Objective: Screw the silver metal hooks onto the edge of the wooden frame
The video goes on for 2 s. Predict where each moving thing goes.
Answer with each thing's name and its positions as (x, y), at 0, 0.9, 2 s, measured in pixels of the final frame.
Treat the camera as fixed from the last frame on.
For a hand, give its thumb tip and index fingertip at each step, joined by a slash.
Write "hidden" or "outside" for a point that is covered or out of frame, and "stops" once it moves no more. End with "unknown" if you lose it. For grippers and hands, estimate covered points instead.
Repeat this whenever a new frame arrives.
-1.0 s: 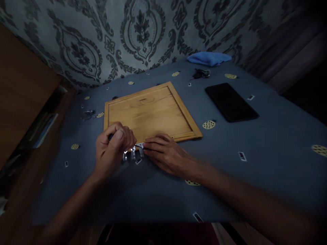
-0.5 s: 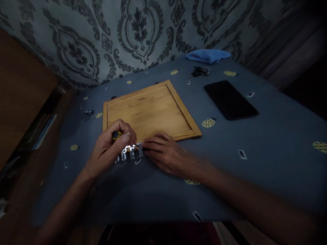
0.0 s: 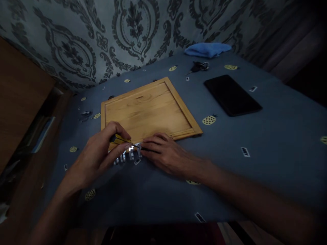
yellow and black screwdriver: (123, 141) (122, 141) (116, 134)
left hand: (128, 142)/(127, 140) (129, 139)/(125, 139) (118, 130)/(114, 129)

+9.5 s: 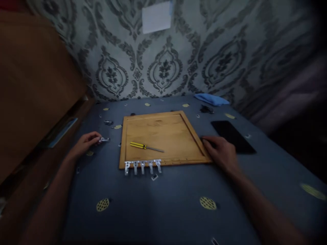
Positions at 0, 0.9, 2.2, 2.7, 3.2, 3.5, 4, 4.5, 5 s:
silver metal hook: (104, 140) (124, 151) (145, 157) (154, 160) (166, 163) (166, 162) (167, 160) (162, 167) (165, 169)
left hand: (103, 138)/(102, 140) (123, 147)/(125, 148) (137, 157)/(144, 152) (147, 160)/(152, 153) (157, 162)/(165, 157) (157, 163)/(165, 157) (160, 163)/(164, 160) (166, 162)/(160, 167) (169, 166)/(161, 169)
right hand: (203, 140)/(200, 139) (138, 159)/(132, 155) (145, 167)/(145, 171) (155, 171)/(155, 174) (166, 172)/(166, 175) (166, 172)/(166, 172) (168, 171)/(164, 168) (168, 174)/(161, 172) (169, 173)/(163, 175)

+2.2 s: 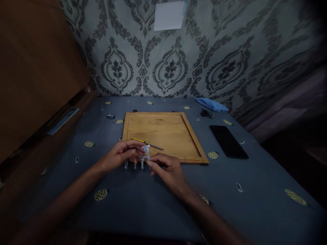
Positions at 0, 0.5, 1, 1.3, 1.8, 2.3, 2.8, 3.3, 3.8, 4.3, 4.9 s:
silver metal hook: (147, 152) (155, 155) (166, 159) (166, 158) (167, 157) (162, 162) (164, 164) (165, 163) (166, 164) (174, 158) (175, 159)
left hand: (140, 151)/(146, 147) (149, 154)/(153, 149) (157, 157)/(165, 154) (158, 158)/(165, 153) (160, 159)/(164, 156) (167, 158)/(160, 162) (170, 161)/(161, 164) (167, 158)/(165, 158) (170, 157)/(156, 161) (168, 155)/(169, 151) (172, 156)/(167, 159)
right hand: (146, 161)/(145, 165) (155, 165)/(155, 168) (165, 167)/(165, 170) (166, 167)/(165, 168) (167, 167)/(163, 164) (167, 169)/(160, 167) (168, 169)/(162, 170) (171, 168)/(164, 168) (168, 171)/(167, 176) (183, 159)/(179, 164) (184, 160)/(179, 164)

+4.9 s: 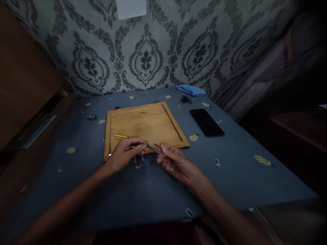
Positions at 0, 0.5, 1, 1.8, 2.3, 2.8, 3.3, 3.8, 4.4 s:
silver metal hook: (153, 148) (152, 155) (150, 153) stops
left hand: (149, 146)/(147, 149) (146, 152)/(149, 147) (148, 160)/(149, 150) (151, 161)/(147, 152) stops
right hand: (159, 147)/(158, 152) (153, 161)/(156, 166) (148, 157)/(151, 164) (148, 158)/(151, 165) (152, 156)/(150, 160) (156, 158)/(147, 152) (156, 158)/(147, 152) (156, 159)/(147, 153) (158, 163)/(149, 157)

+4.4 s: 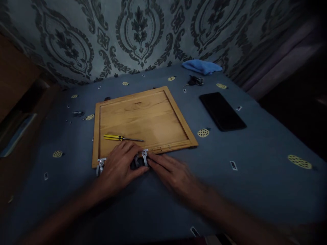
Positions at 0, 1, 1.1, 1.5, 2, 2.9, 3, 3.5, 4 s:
left hand: (147, 164)/(144, 155) (145, 164)/(145, 154) (145, 164)/(145, 154) (146, 164)/(145, 154) (146, 164)/(144, 154) (146, 164)/(145, 154) (146, 164)/(145, 154) (146, 165)/(145, 154) (141, 160)/(140, 148)

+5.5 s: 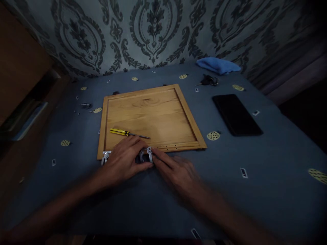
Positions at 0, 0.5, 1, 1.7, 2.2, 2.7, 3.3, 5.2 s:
left hand: (152, 162)/(148, 152) (152, 165)/(149, 149) (151, 163)/(146, 152) (153, 163)/(147, 153) (152, 163)/(148, 151) (151, 163)/(148, 152) (111, 124)/(114, 123) (86, 118)/(86, 117)

